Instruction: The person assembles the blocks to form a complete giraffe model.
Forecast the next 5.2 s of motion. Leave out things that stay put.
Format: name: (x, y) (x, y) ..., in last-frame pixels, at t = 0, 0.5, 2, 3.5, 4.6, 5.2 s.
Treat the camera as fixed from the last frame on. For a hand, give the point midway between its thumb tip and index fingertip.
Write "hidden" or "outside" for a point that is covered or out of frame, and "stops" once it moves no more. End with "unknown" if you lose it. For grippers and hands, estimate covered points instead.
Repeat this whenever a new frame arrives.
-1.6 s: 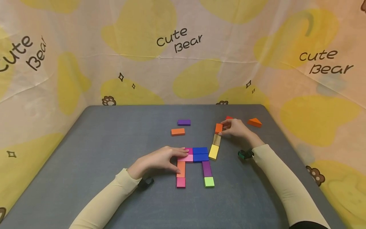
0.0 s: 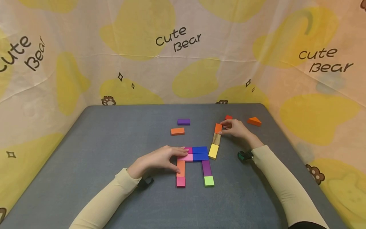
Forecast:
right hand: (218, 129) (218, 129) (185, 121) (193, 127) (186, 124) (187, 124)

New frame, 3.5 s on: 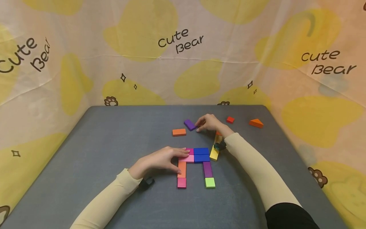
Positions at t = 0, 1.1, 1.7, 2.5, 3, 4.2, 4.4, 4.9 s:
purple rectangular block: (190, 125) (190, 125) (190, 125) (209, 116) (221, 116) (221, 120) stops
right hand: (194, 128) (187, 125) (188, 124) (207, 116) (219, 117) stops

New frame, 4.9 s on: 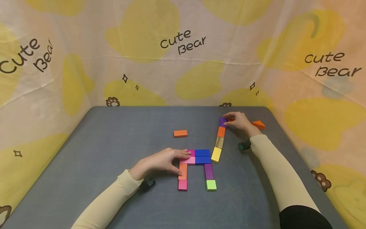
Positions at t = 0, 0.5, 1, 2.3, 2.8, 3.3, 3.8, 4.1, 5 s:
small red square block: (232, 120) (232, 120) (232, 120) (232, 120) (232, 120) (232, 120) (232, 121) (233, 121) (226, 115)
right hand: (222, 120) (222, 120) (221, 120) (220, 120) (220, 120) (227, 116) (231, 121) (232, 122) (225, 115)

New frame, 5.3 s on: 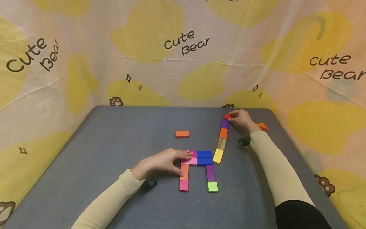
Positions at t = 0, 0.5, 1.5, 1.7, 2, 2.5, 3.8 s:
right hand: (226, 117) (227, 117) (227, 117) (227, 117) (228, 116) (248, 114) (259, 125)

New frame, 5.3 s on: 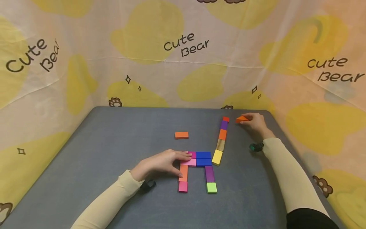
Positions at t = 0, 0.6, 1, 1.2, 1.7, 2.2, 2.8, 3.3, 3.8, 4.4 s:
orange triangular block: (242, 119) (235, 121) stops
right hand: (240, 119) (233, 120) (233, 121) (235, 118) (224, 129) (218, 146) stops

